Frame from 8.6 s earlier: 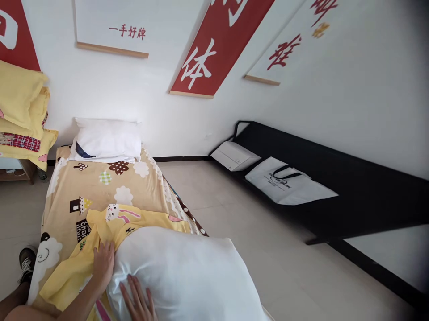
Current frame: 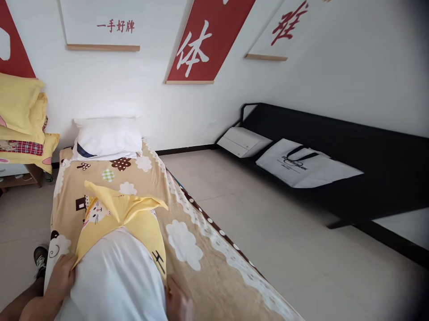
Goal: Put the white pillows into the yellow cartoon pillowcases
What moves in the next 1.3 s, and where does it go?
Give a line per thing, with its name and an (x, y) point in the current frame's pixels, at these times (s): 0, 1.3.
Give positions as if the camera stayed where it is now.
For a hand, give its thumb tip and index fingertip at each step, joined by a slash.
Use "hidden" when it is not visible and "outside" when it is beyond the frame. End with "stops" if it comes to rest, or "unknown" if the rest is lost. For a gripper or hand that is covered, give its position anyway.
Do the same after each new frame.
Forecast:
white pillow: (115, 278) (166, 266)
yellow cartoon rabbit pillowcase: (121, 217) (80, 252)
left hand: (72, 268)/(80, 267) (104, 269)/(116, 276)
right hand: (160, 282)/(157, 294) (137, 245)/(135, 250)

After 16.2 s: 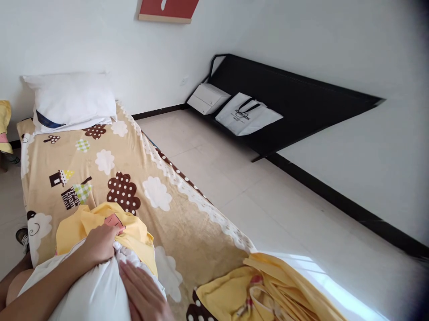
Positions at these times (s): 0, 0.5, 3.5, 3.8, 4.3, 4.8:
white pillow: (99, 287) (95, 281) hidden (105, 275) (108, 273) (106, 270)
yellow cartoon rabbit pillowcase: (111, 228) (114, 225) (117, 229) (109, 223) (114, 217) (116, 216)
left hand: (110, 249)/(124, 231) (106, 243)/(110, 237) (73, 258)/(62, 258) (69, 251)/(59, 256) (66, 247)/(67, 249) (65, 244)/(61, 245)
right hand: (134, 294)/(122, 266) (111, 272)/(104, 244) unknown

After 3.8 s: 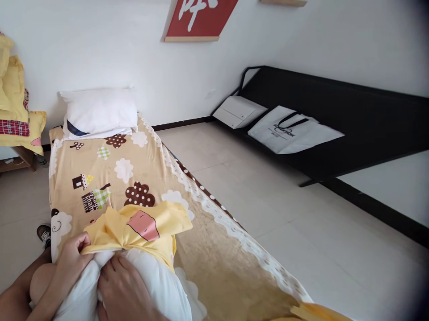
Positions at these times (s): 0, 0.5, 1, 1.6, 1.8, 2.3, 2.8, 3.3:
white pillow: (124, 281) (129, 279) (128, 274) (117, 252) (122, 249) (128, 236) (127, 218) (114, 214)
yellow cartoon rabbit pillowcase: (131, 228) (136, 224) (138, 223) (125, 196) (130, 197) (129, 189) (124, 170) (113, 163)
left hand: (93, 249)/(84, 252) (90, 244)/(91, 247) (88, 242)/(85, 242) (84, 224)/(85, 225) (86, 216)/(86, 218) (86, 209)/(85, 217) (84, 206)/(84, 211) (68, 214)/(60, 224)
right hand: (94, 292)/(97, 273) (107, 261)/(106, 255) outside/(121, 281) (116, 224)/(116, 228) (122, 236)/(118, 232) (92, 260)/(86, 235) (100, 238)/(92, 216) (139, 216)/(144, 203)

